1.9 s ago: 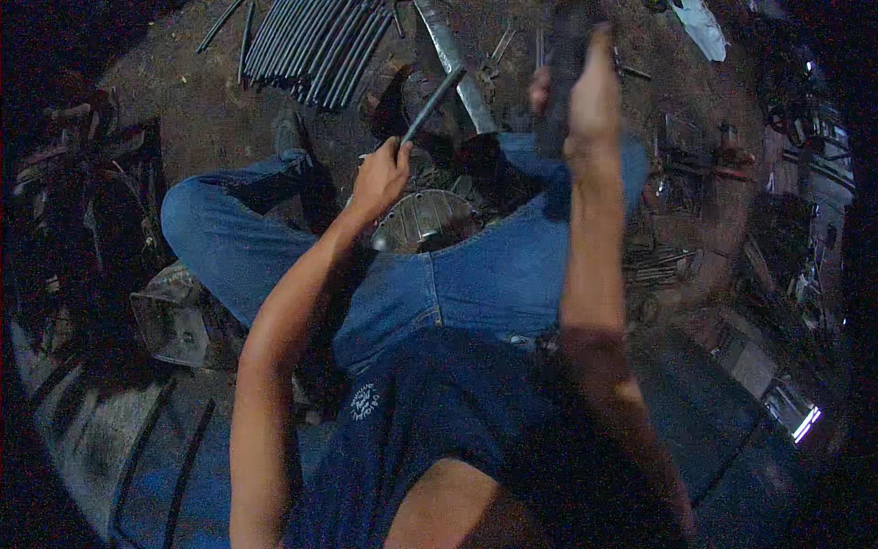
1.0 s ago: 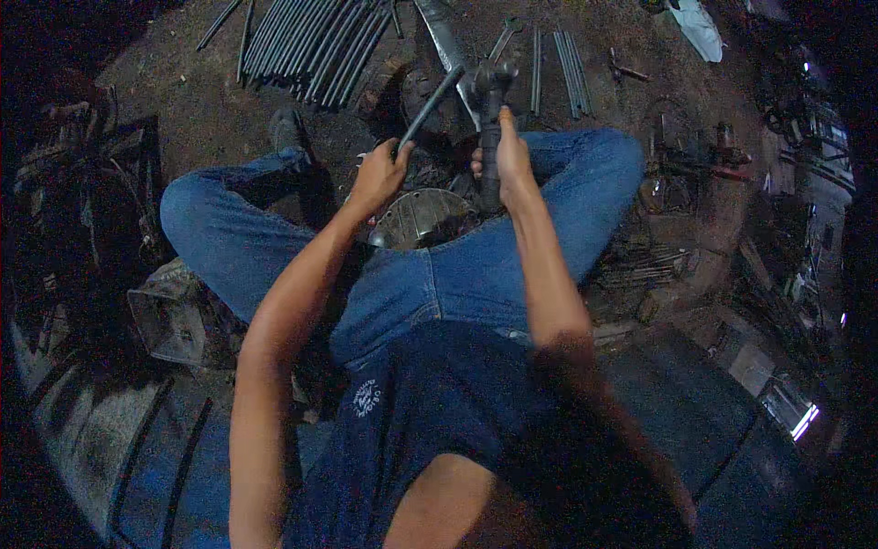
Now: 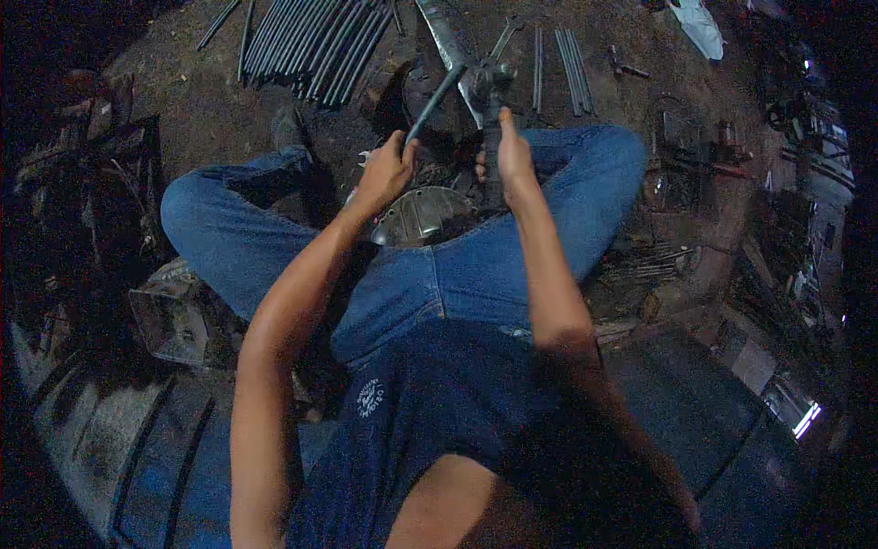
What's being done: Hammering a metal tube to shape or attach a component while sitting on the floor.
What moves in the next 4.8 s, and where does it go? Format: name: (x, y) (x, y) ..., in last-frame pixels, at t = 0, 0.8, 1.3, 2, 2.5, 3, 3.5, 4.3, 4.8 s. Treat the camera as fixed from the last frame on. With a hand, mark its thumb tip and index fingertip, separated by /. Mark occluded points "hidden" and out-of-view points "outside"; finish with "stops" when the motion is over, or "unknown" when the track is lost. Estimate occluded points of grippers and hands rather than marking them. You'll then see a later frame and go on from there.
ball-peen hammer with black wrapped handle: (492, 126) (503, 91) (503, 108) (515, 96) (491, 116) (580, 37) (495, 89) (671, 3) (520, 100)
left hand: (415, 139)/(404, 146) (408, 135)/(398, 141) (418, 133)/(405, 145) (425, 130)/(409, 143) (427, 134)/(412, 135) (422, 132)/(414, 143) (422, 132)/(414, 144) (417, 128)/(409, 145) (424, 128)/(412, 129)
right hand: (506, 109)/(486, 139) (529, 73)/(485, 91) (516, 88)/(492, 120) (533, 80)/(503, 106) (479, 117)/(476, 135) (612, 18)/(556, 35) (520, 68)/(482, 93) (721, 35)/(637, 1) (545, 89)/(505, 116)

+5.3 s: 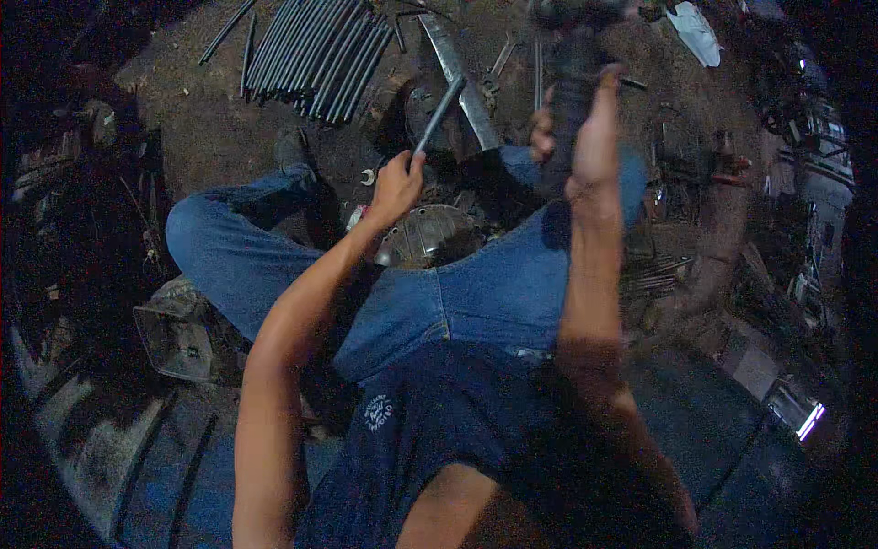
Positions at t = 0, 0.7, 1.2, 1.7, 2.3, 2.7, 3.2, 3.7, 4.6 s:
ball-peen hammer with black wrapped handle: (571, 80) (509, 137) (616, 50) (518, 123) (560, 83) (487, 106) (499, 134) (493, 138) (491, 134)
grey metal tube: (436, 118) (438, 120) (436, 117) (436, 123) (437, 120) (438, 118) (439, 122) (432, 120) (389, 146)
left hand: (421, 152)/(413, 157) (429, 158)/(414, 152) (420, 151)/(411, 150) (424, 155)/(414, 157) (423, 157)/(413, 168) (425, 157)/(416, 168) (425, 158)/(416, 170) (421, 154)/(410, 163) (391, 175)/(398, 161)
right hand: (612, 74)/(551, 96) (532, 122)/(494, 144) (651, 45)/(584, 58) (545, 115)/(502, 134) (599, 69)/(541, 94) (517, 83)/(473, 105) (510, 112)/(488, 139) (501, 113)/(478, 143) (499, 111)/(477, 138)

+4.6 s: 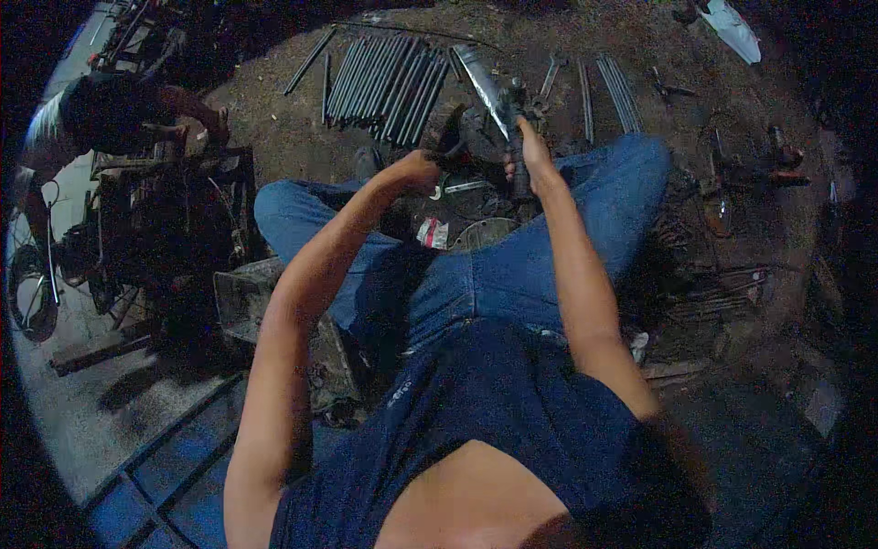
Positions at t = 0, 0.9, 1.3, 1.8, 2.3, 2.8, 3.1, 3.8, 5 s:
ball-peen hammer with black wrapped handle: (516, 137) (519, 138) (519, 134) (519, 135) (516, 135) (516, 139) (518, 139) outside outside
grey metal tube: (439, 156) (464, 120) (465, 119) (468, 105) (439, 54) (470, 121) (473, 127) stops
left hand: (441, 180)/(448, 170) (461, 119)/(471, 116) (475, 135)/(467, 126) (471, 130)/(462, 116) (431, 85)/(422, 94) (459, 152)/(448, 164) (461, 157)/(455, 169) (460, 165)/(455, 181) (460, 163)/(455, 172)
right hand: (519, 116)/(506, 142) (524, 119)/(510, 144) (525, 120)/(512, 147) (526, 120)/(513, 145) (523, 118)/(510, 142) (517, 122)/(511, 146) (520, 123)/(511, 146) outside (574, 13)/(521, 24)

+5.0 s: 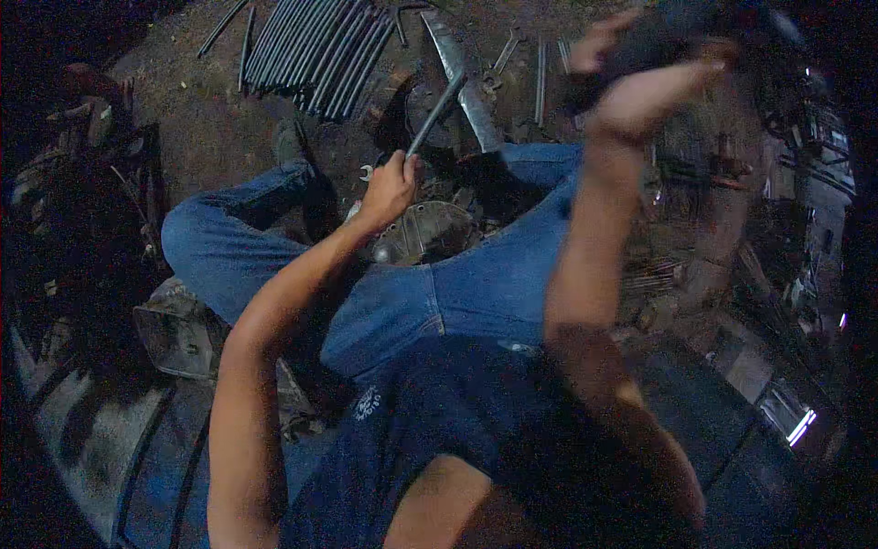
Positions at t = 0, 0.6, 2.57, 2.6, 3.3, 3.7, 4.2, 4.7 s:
ball-peen hammer with black wrapped handle: (665, 30) (494, 143) (771, 50) (765, 47) (498, 154) (600, 68) (508, 108) (497, 145)
right hand: (638, 44)/(560, 27) (508, 127)/(481, 152) (704, 48)/(657, 19) (710, 46)/(662, 14) (513, 135)/(494, 165) (632, 63)/(571, 70) (533, 94)/(489, 115) (515, 124)/(488, 151)

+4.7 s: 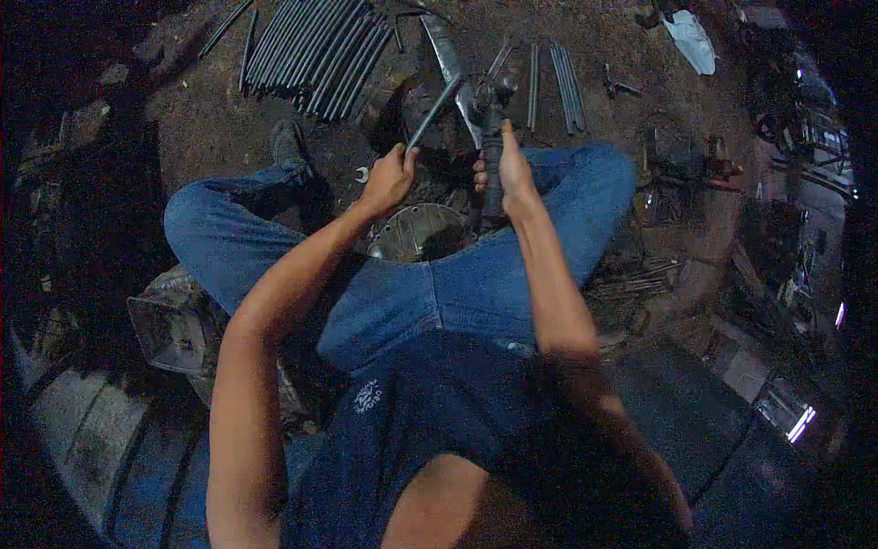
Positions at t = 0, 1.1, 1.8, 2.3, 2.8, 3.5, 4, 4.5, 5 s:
ball-peen hammer with black wrapped handle: (491, 143) (486, 149) (658, 45) (498, 109) (489, 145) (503, 111) (492, 148) (728, 51) (500, 119)
right hand: (509, 122)/(483, 148) (490, 137)/(471, 163) (626, 32)/(568, 39) (523, 94)/(483, 113) (508, 128)/(480, 157) (531, 94)/(486, 113) (505, 128)/(484, 158) (740, 45)/(671, 18) (524, 103)/(487, 126)

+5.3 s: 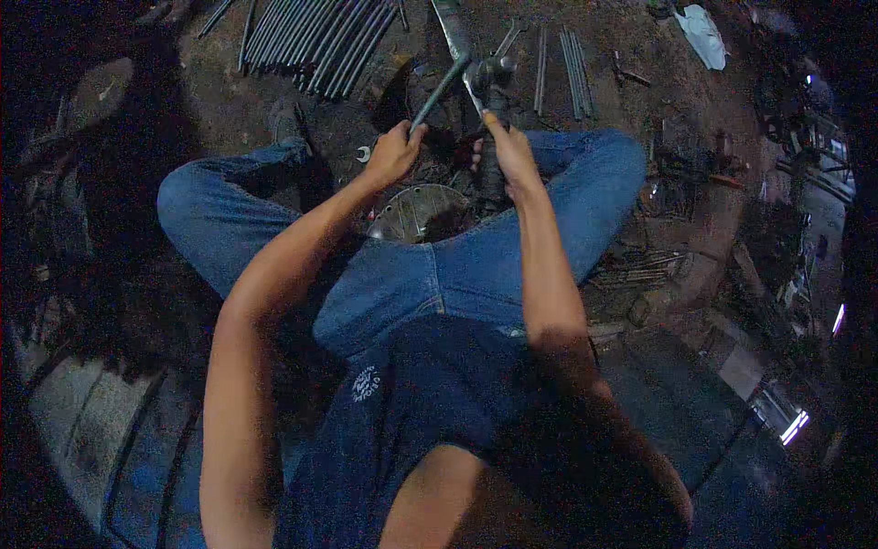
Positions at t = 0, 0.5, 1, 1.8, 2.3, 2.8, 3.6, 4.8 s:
ball-peen hammer with black wrapped handle: (494, 124) (549, 80) (494, 86) (597, 59) (516, 98) (547, 87) (503, 125) (499, 125)
right hand: (485, 115)/(480, 131) (580, 65)/(534, 80) (524, 81)/(485, 97) (639, 53)/(570, 65) (543, 85)/(502, 106) (578, 77)/(531, 99) (530, 107)/(495, 131) (515, 110)/(488, 136)

